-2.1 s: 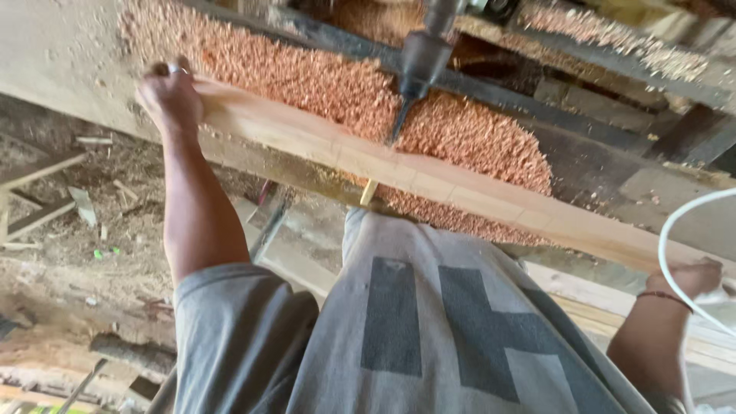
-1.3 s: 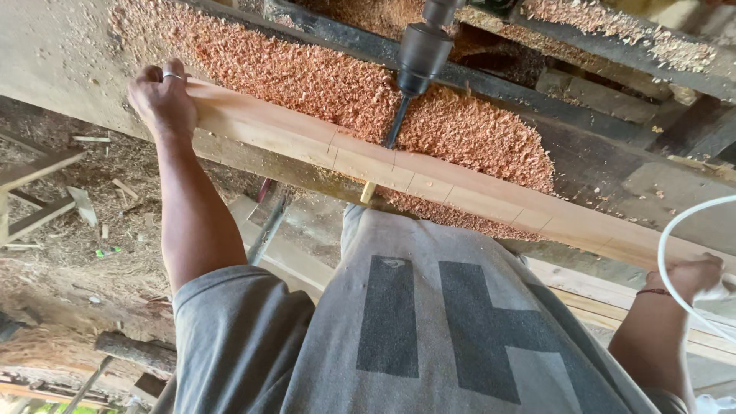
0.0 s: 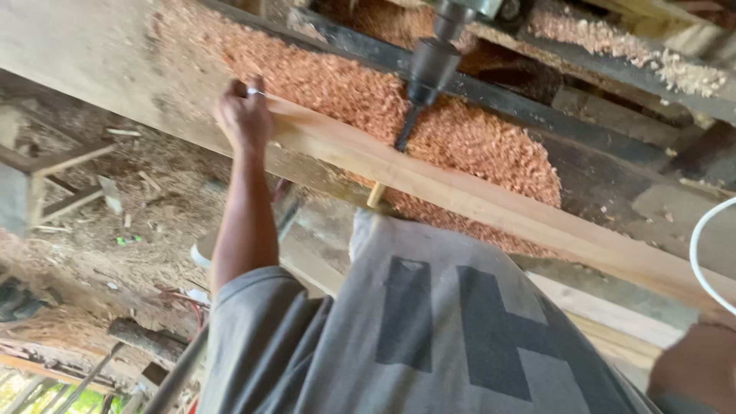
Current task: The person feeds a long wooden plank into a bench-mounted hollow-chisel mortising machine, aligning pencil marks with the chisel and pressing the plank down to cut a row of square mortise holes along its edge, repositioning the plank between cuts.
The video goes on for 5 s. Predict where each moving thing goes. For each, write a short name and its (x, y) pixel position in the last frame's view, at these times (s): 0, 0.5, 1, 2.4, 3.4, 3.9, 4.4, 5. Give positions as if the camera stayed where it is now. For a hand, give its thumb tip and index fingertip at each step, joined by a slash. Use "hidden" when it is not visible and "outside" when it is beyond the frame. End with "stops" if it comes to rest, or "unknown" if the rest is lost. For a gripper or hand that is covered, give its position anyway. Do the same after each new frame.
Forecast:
long pale wooden plank with pencil marks: (495, 207) (435, 173) (470, 183) (484, 200) (461, 187) (463, 212) (466, 189) (454, 211)
left hand: (258, 73)/(257, 95) (215, 41)/(219, 62) (215, 36)/(214, 66) (237, 55)/(235, 87) (198, 33)/(200, 61) (233, 95)/(235, 124) (283, 118)/(267, 105) (306, 161)/(290, 139)

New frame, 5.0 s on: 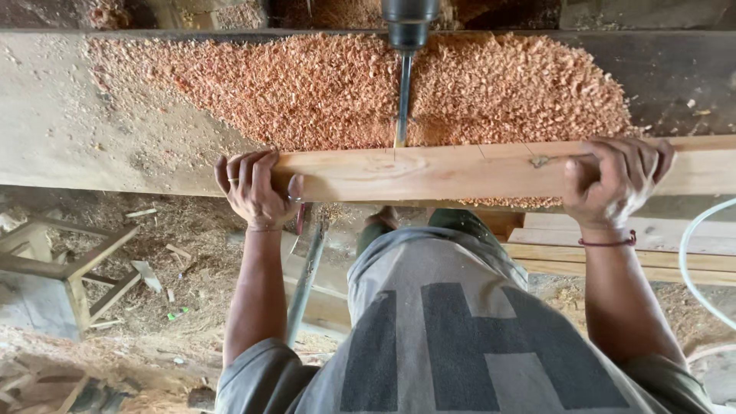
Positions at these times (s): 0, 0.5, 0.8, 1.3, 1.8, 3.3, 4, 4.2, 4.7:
long pale wooden plank with pencil marks: (489, 171) (466, 172) (463, 170) (463, 169) (462, 167) (464, 165) (456, 172) stops
left hand: (299, 172)/(275, 155) (298, 169)/(276, 151) (298, 167)/(276, 148) (297, 165)/(275, 146) (297, 161)/(274, 143) (296, 161)/(273, 143) (291, 167)/(268, 149) (290, 164)/(267, 147) (288, 161)/(265, 144)
right hand: (580, 161)/(594, 152) (588, 166)/(604, 161) (588, 166)/(605, 159) (590, 167)/(607, 160) (590, 167)/(608, 158) (588, 162)/(606, 154) (581, 173)/(599, 164) (581, 172)/(599, 162) (582, 168)/(601, 159)

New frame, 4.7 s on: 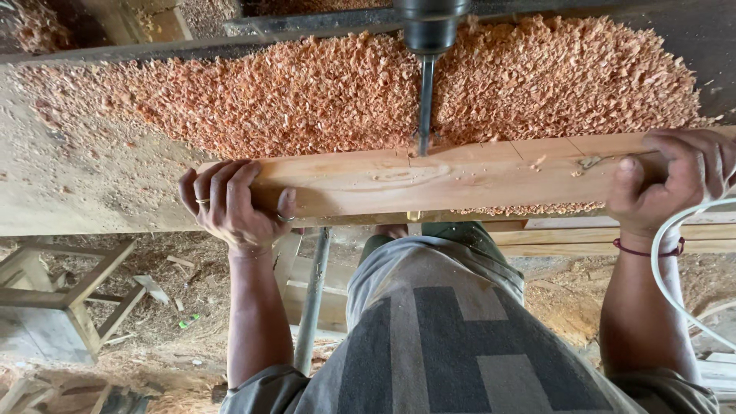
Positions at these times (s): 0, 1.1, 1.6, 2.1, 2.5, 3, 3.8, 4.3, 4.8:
left hand: (286, 188)/(256, 167) (281, 172)/(250, 149) (284, 199)/(255, 177) (280, 197)/(249, 173) (278, 192)/(247, 168) (276, 182)/(245, 157) (281, 197)/(251, 177) (275, 198)/(244, 179) (274, 195)/(240, 175)
right hand: (629, 161)/(647, 146) (635, 149)/(651, 140) (615, 165)/(633, 154) (618, 168)/(636, 150) (620, 165)/(639, 152) (626, 154)/(646, 143) (613, 159)/(635, 147) (608, 166)/(628, 156) (610, 164)/(632, 152)

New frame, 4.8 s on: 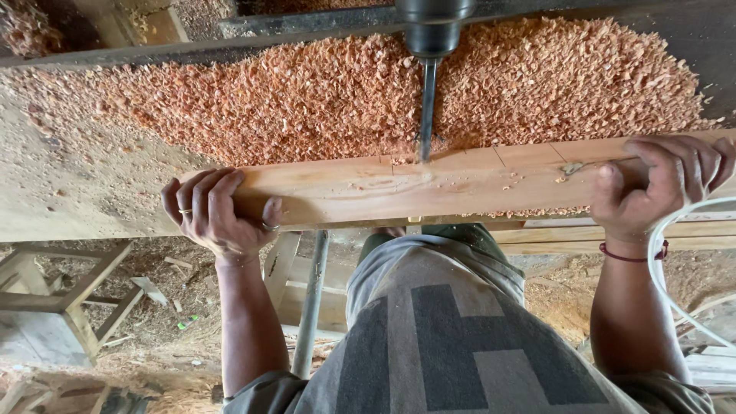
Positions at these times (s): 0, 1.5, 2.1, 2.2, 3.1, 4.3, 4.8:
left hand: (273, 197)/(239, 177) (269, 194)/(236, 169) (266, 203)/(235, 183) (265, 202)/(233, 182) (260, 194)/(225, 171) (262, 210)/(230, 189) (257, 204)/(224, 182)
right hand: (608, 163)/(631, 151) (608, 154)/(630, 142) (600, 170)/(621, 155) (599, 169)/(620, 154) (598, 158)/(624, 144) (590, 175)/(610, 156) (589, 164)/(610, 152)

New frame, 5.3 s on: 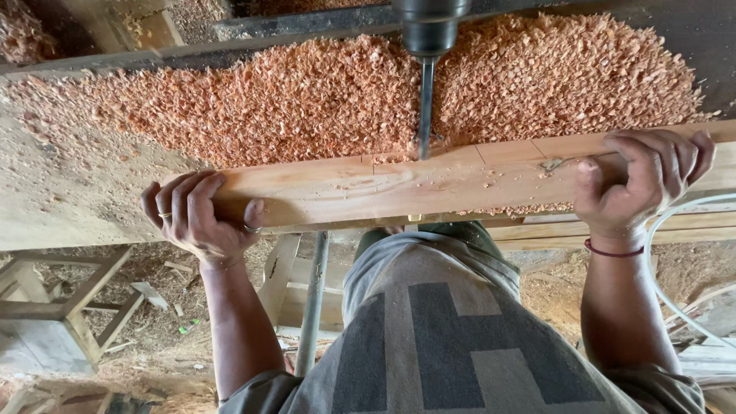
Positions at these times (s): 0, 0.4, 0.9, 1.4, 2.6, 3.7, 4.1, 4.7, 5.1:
long pale wooden plank with pencil marks: (457, 179) (458, 174) (461, 163) (456, 185) (452, 181) (454, 161) (450, 188) stops
left hand: (253, 201)/(221, 184) (250, 194)/(216, 171) (242, 180)/(206, 155) (254, 208)/(221, 188) (245, 205)/(211, 185) (229, 179)/(198, 156) (245, 214)/(213, 192) (240, 208)/(204, 188) (235, 211)/(205, 191)
right hand: (585, 158)/(607, 143) (589, 155)/(610, 143) (597, 145)/(616, 132) (582, 158)/(603, 142) (580, 162)/(600, 148) (585, 148)/(608, 133) (570, 162)/(591, 147) (568, 157)/(587, 144) (569, 169)/(589, 150)

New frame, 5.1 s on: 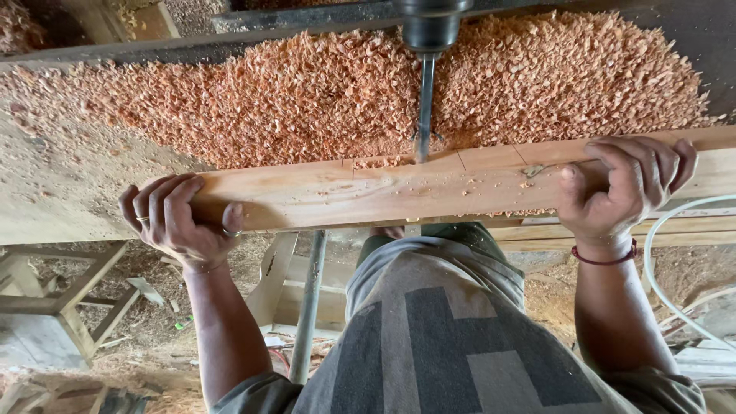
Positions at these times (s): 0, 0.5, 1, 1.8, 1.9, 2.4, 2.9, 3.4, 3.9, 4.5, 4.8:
long pale wooden plank with pencil marks: (446, 184) (445, 179) (448, 164) (443, 189) (443, 188) (439, 186) (438, 182) (441, 173) (439, 181) (433, 187) (432, 187)
left hand: (230, 208)/(199, 187) (229, 202)/(196, 181) (217, 181)/(184, 159) (230, 209)/(198, 188) (228, 212)/(196, 191) (222, 207)/(190, 186) (219, 201)/(187, 182) (211, 186)/(176, 166) (212, 194)/(181, 172) (216, 209)/(182, 187) (214, 208)/(182, 189)
right hand: (570, 171)/(590, 153) (570, 163)/(591, 150) (580, 148)/(599, 136) (561, 168)/(581, 153) (561, 171)/(582, 154) (558, 169)/(580, 153) (558, 170)/(579, 154) (566, 155)/(585, 143) (557, 159)/(581, 144) (550, 170)/(572, 157) (549, 170)/(571, 154)

